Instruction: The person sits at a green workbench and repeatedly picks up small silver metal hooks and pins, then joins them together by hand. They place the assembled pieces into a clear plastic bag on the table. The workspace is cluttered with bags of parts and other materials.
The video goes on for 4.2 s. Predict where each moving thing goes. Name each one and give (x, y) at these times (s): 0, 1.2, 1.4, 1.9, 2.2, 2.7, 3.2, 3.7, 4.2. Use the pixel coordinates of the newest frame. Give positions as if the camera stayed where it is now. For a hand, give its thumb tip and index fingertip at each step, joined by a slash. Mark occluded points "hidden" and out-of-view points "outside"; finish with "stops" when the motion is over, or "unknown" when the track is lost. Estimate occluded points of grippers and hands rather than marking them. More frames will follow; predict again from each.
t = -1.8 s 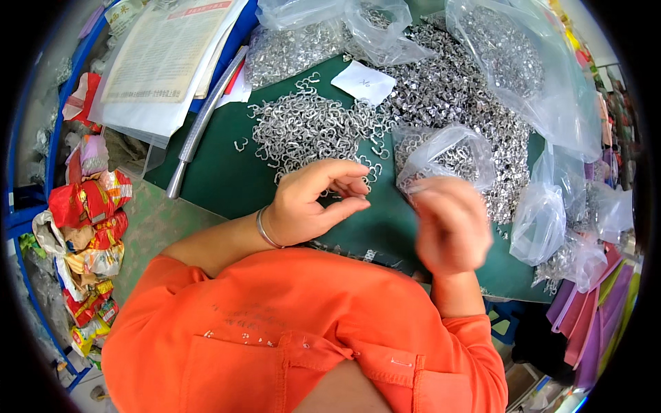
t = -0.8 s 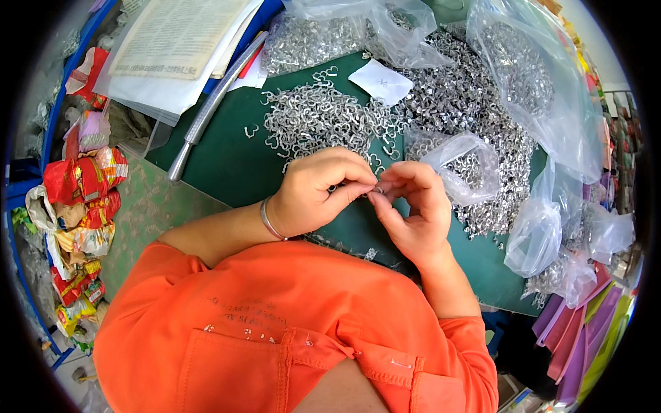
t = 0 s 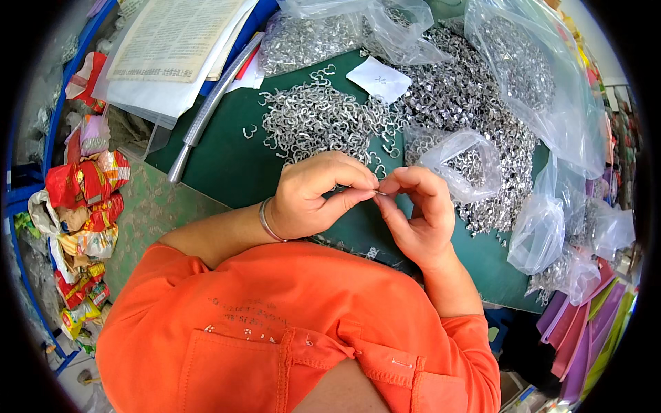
small silver metal hook: hidden (381, 172) (380, 177) (377, 182) (373, 183) (374, 182) hidden hidden hidden
handful of small silver metal parts: hidden (336, 169) (340, 167) (345, 180) hidden hidden hidden (339, 172) (333, 166)
left hand: (365, 192)/(367, 182) (333, 150)/(349, 141) (358, 171)/(363, 159) (363, 185)/(369, 175) (363, 187)/(362, 179) (362, 184)/(365, 175) (348, 165)/(351, 164) (362, 183)/(363, 172) (356, 174)/(358, 164)
right hand: (378, 194)/(393, 173) (388, 176)/(386, 165) (385, 178)/(392, 160) (386, 186)/(396, 167) (389, 178)/(381, 162) (377, 190)/(392, 183) (385, 182)/(384, 169) (386, 187)/(393, 172) (381, 191)/(379, 181)

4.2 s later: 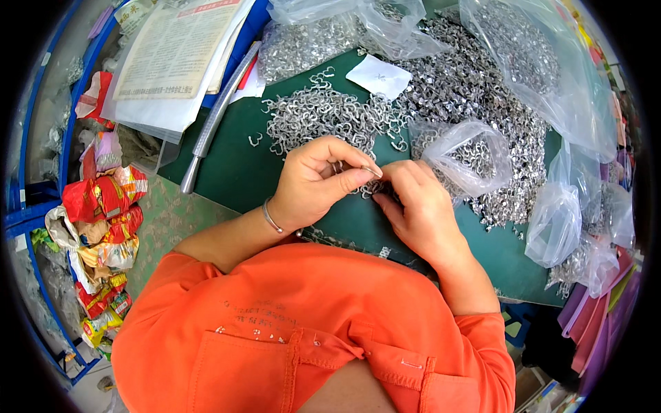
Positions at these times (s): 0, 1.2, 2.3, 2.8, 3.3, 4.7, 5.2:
small silver metal hook: (373, 172) (388, 182) hidden hidden hidden hidden hidden
small silver metal hook: hidden hidden hidden hidden hidden (399, 191) (385, 190)
handful of small silver metal parts: (338, 167) (348, 179) (341, 167) (340, 173) hidden (340, 176) (347, 186)
left hand: (362, 174)/(362, 164) (372, 188)/(374, 174) (348, 175)/(355, 166) (357, 182)/(361, 174) (376, 187)/(376, 187) (337, 161)/(353, 162) (376, 193)/(380, 180)
right hand: (389, 189)/(386, 179) (399, 187)/(403, 182) (395, 192)/(393, 184) (396, 184)/(389, 173) (390, 199)/(392, 192) (412, 188)/(413, 178) (393, 193)/(396, 182)

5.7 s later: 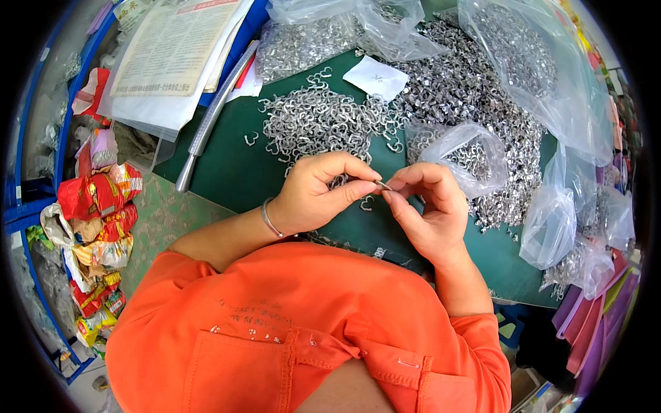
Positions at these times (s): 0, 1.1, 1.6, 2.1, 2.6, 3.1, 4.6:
handful of small silver metal parts: (338, 182) (323, 168) (329, 170) (335, 175) (336, 175) (332, 179) hidden
left hand: (369, 187)/(373, 180) (353, 164)/(357, 162) (362, 169)/(363, 161) (369, 178)/(366, 166) (365, 181)/(366, 173) (366, 182)/(365, 174) (355, 228)/(363, 220)
right hand: (388, 192)/(399, 178) (394, 181)/(383, 168) (398, 186)/(383, 172) (390, 181)/(384, 172) (378, 188)/(391, 162) (387, 183)/(400, 172) (468, 246)/(465, 241)

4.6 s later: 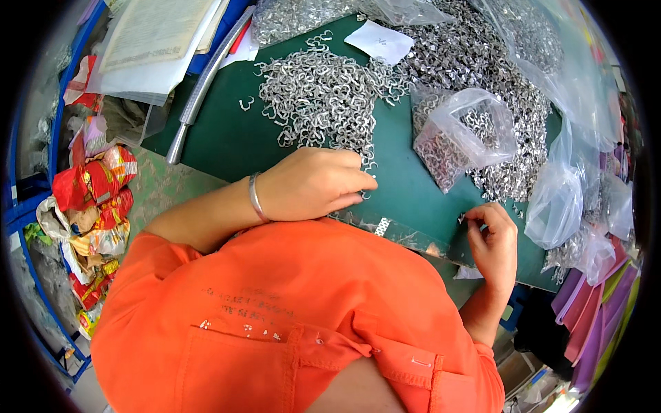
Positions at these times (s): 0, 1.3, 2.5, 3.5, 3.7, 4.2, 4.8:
small silver metal hook: (462, 218) (412, 203) hidden hidden hidden hidden hidden
small silver metal hook: hidden hidden hidden hidden hidden (373, 168) (389, 150)
handful of small silver metal parts: hidden (363, 198) (299, 182) (343, 170) (352, 168) (348, 158) (342, 146)
left hand: (357, 197)/(366, 189) (396, 213)/(396, 199) (339, 180)/(341, 175) (372, 182)/(377, 169) (377, 182)/(380, 171) (339, 143)/(343, 145) (374, 155)/(376, 152)
right hand: (473, 220)/(471, 215) (414, 203)/(433, 182) (402, 173)/(395, 157) (402, 185)/(408, 175) (398, 185)/(403, 173) (383, 172)/(382, 160) (395, 161)/(411, 148)

